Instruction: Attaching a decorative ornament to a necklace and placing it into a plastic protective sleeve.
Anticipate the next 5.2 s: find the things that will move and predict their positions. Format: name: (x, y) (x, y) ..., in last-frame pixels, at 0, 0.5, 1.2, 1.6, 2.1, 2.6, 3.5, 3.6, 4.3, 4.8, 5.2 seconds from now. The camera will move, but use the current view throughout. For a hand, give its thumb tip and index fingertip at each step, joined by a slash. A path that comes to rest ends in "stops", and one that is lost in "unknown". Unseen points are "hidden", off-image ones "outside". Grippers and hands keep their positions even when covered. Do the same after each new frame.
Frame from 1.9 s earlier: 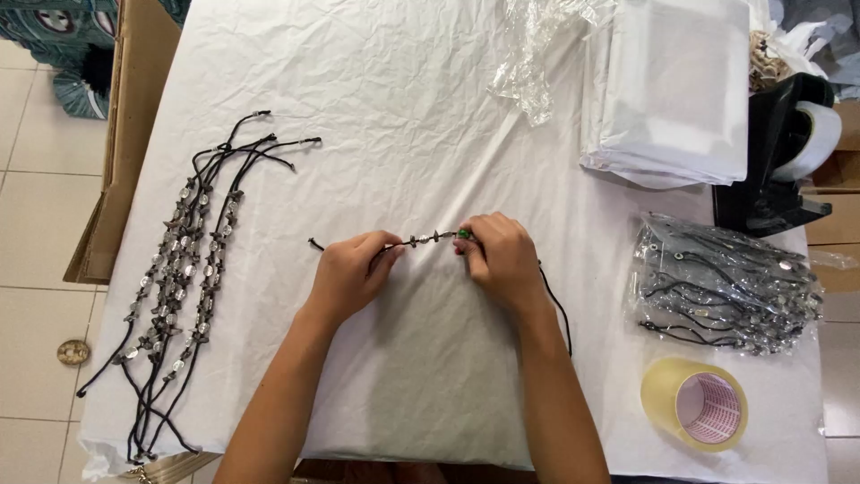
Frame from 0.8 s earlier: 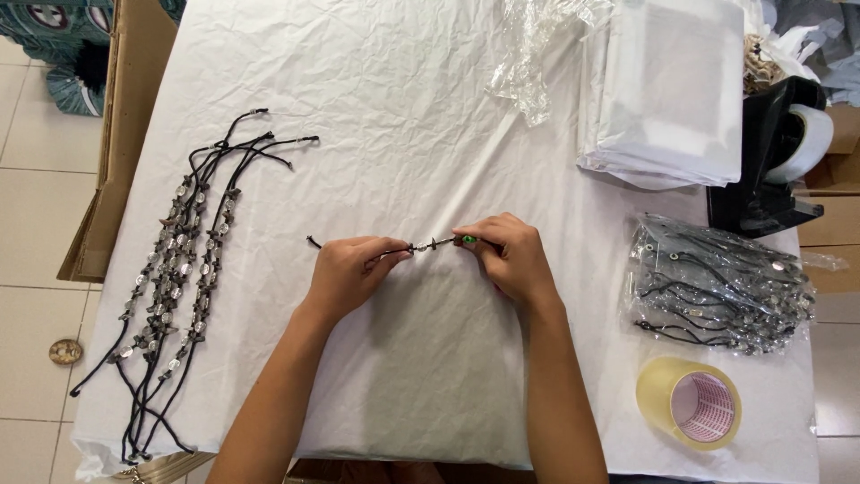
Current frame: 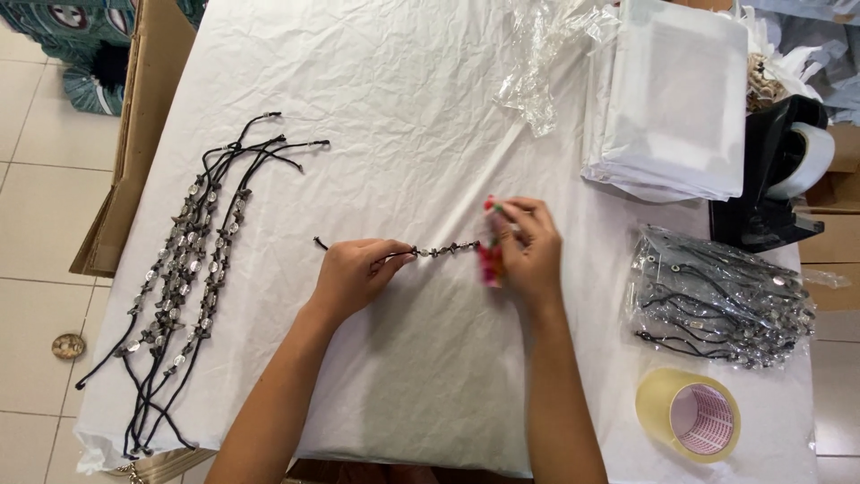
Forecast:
black cord necklace with silver beads: (462, 246) (437, 252) (442, 256) (438, 255) (441, 251) (426, 258) (517, 267) (516, 267) (508, 265) (517, 267) (414, 252)
small red floral cloth: (492, 251) (458, 262) (464, 279) (456, 285) (466, 278) (440, 260) (435, 275) (437, 275) (421, 266) (429, 269) (451, 252)
right hand: (493, 218)/(491, 206) (441, 260)/(445, 251) (457, 243)/(463, 232) (444, 262)/(446, 252) (458, 252)/(450, 247) (441, 246)/(445, 228) (434, 266)/(431, 253) (433, 266)/(428, 252) (426, 264)/(412, 243) (430, 267)/(425, 257) (455, 233)/(464, 212)

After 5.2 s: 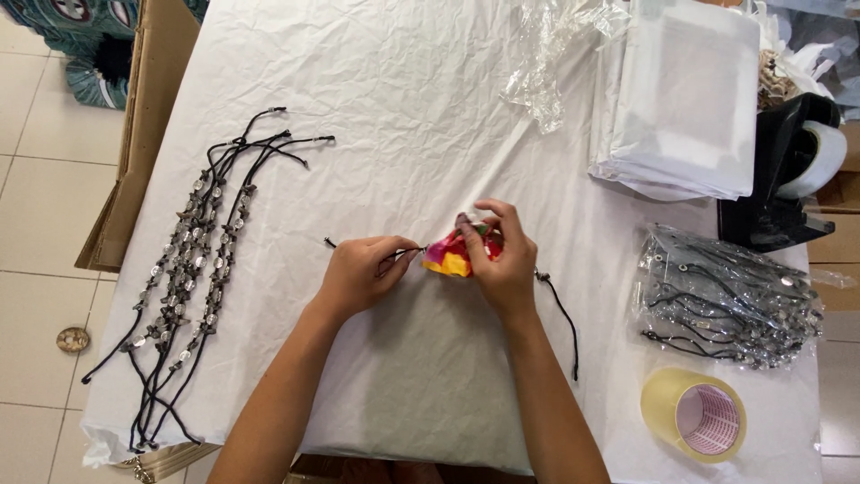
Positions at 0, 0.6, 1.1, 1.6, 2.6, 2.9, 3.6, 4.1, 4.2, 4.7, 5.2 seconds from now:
black cord necklace with silver beads: (419, 249) (507, 260) (507, 264) (460, 269) (514, 258) (461, 257) (464, 247) (466, 250) (469, 247) (503, 222) (503, 221)
small red floral cloth: (457, 249) (427, 254) (424, 266) (471, 237) (425, 259) (423, 259) (420, 249) (424, 255) (425, 255) (408, 238) (386, 217)
left hand: (410, 254)/(414, 251) (415, 258)/(414, 251) (415, 257)/(413, 256) (410, 255)/(408, 254) (416, 266)/(413, 251) (413, 263)/(410, 253) (410, 256)/(405, 254) (413, 254)/(406, 257) (412, 253)/(406, 256) (400, 241)/(396, 236) (377, 218)/(374, 222)
right hand: (461, 230)/(471, 208) (423, 259)/(430, 259) (429, 263)/(431, 266) (481, 234)/(461, 216) (438, 259)/(437, 232) (447, 270)/(451, 257) (444, 246)/(442, 227) (443, 249)/(448, 231) (447, 246)/(453, 231) (509, 210)/(513, 212) (508, 211)/(510, 213)

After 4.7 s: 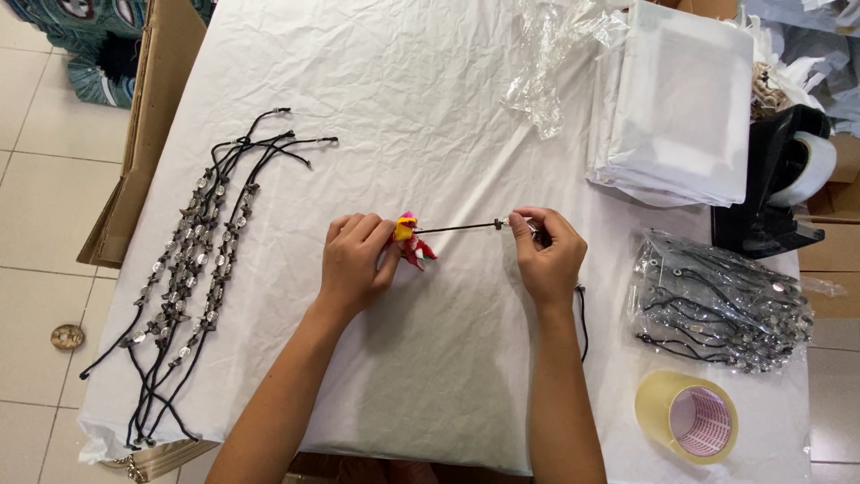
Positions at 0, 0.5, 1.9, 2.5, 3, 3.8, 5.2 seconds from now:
black cord necklace with silver beads: (503, 225) (503, 223) (468, 256) (480, 243) (482, 236) (483, 252) (524, 270)
small red floral cloth: (408, 239) (388, 218) (434, 262) (421, 251) (396, 224) (431, 263) (426, 264)
left hand: (401, 242)/(398, 236) (379, 219)/(376, 222) (421, 261)/(418, 263) (407, 249)/(405, 248) (380, 224)/(382, 221) (417, 261)/(421, 255) (422, 258)/(420, 261)
right hand: (509, 213)/(512, 215) (508, 214)/(510, 216) (443, 257)/(446, 252) (466, 242)/(470, 240) (472, 236)/(476, 234) (455, 246)/(452, 237) (453, 244)/(435, 245)

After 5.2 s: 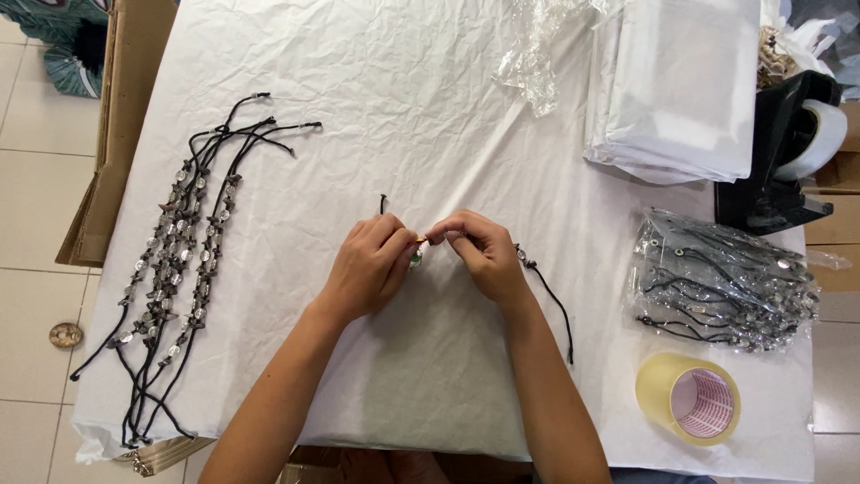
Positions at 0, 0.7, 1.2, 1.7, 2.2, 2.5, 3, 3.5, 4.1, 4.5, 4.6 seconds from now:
black cord necklace with silver beads: (520, 254) (486, 209) (471, 219) (486, 208) (477, 211) (452, 219) (424, 244) (436, 235) (437, 230) (392, 290) (385, 295)
small red floral cloth: (418, 251) (387, 234) (359, 219) (345, 200) (298, 207) (325, 184) (404, 231) (397, 230) (384, 244) (319, 310) (305, 317)
left hand: (414, 245)/(412, 248) (389, 225)/(387, 243) (346, 198)/(365, 221) (333, 196)/(352, 192) (314, 185)/(298, 193) (326, 203)/(319, 181) (417, 253)/(411, 243) (414, 245)/(401, 238) (381, 273)/(389, 257) (309, 327)/(303, 333) (296, 336)/(291, 336)
right hand: (445, 229)/(426, 231) (502, 209)/(490, 200) (474, 213)/(487, 194) (489, 207)/(485, 192) (489, 214)/(483, 205) (456, 224)/(453, 214) (425, 244)/(428, 235) (444, 235)/(446, 229) (459, 218)/(467, 204) (440, 266)/(438, 252) (437, 279)/(427, 260)

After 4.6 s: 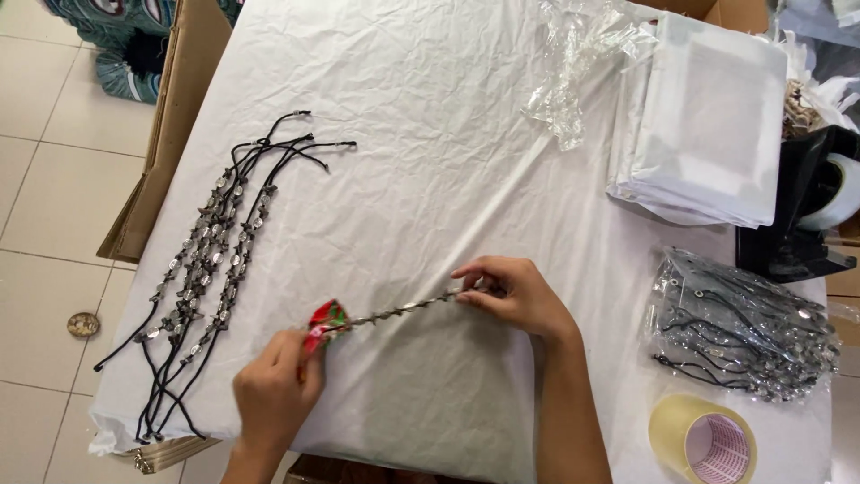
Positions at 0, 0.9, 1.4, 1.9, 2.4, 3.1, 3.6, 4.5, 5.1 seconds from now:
black cord necklace with silver beads: (403, 311) (365, 326) (317, 258) (315, 265) (305, 261) (305, 261) (307, 256) (418, 311) (425, 330)
small red floral cloth: (327, 325) (249, 380) (232, 362) (201, 359) (191, 297) (371, 285) (462, 280) (434, 324) (472, 305)
left hand: (316, 343)/(312, 342) (236, 389)/(248, 381) (201, 392)/(213, 364) (175, 383)/(174, 359) (225, 357)/(175, 301) (369, 360)/(383, 338) (308, 268)/(298, 256) (420, 357)/(423, 352) (409, 361)/(418, 347)
right hand: (459, 298)/(451, 279) (483, 245)/(467, 237) (391, 161)/(379, 123) (406, 119)/(418, 69) (450, 266)/(455, 227) (379, 334)/(358, 308) (449, 273)/(464, 275) (429, 299)/(404, 286) (464, 278)/(476, 272)

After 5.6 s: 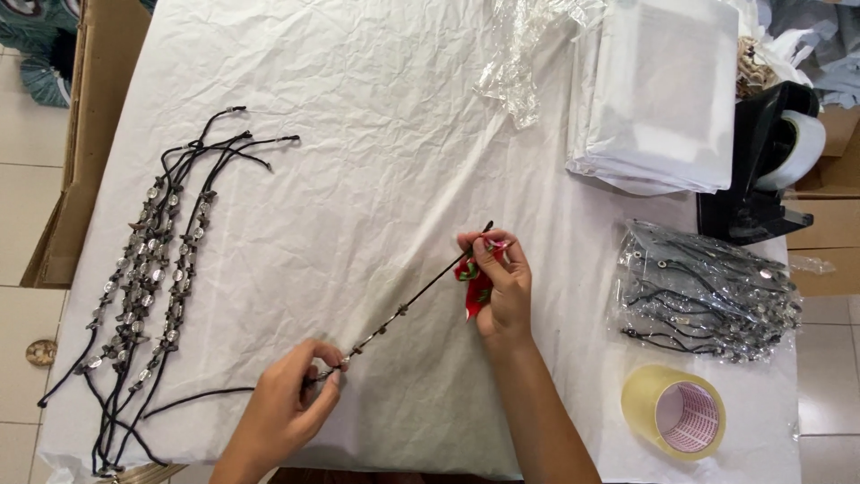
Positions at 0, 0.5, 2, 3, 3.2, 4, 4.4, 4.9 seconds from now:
black cord necklace with silver beads: (347, 358) (337, 353) (374, 275) (287, 323) (284, 325) (313, 308) (253, 325) (214, 295)
small red floral cloth: (476, 278) (487, 274) (559, 270) (437, 282) (437, 290) (440, 329) (399, 292) (278, 159)
left hand: (337, 376)/(340, 372) (332, 369)/(332, 360) (122, 340)/(94, 334) (413, 283)/(416, 282) (413, 286)/(415, 290) (142, 343)/(123, 341) outside (6, 475)/outside
right hand: (477, 242)/(488, 240) (489, 236)/(496, 231) (595, 226)/(576, 242) (426, 275)/(407, 250) (413, 280)/(408, 275) (418, 352)/(429, 336) (385, 298)/(405, 295) (260, 157)/(276, 154)

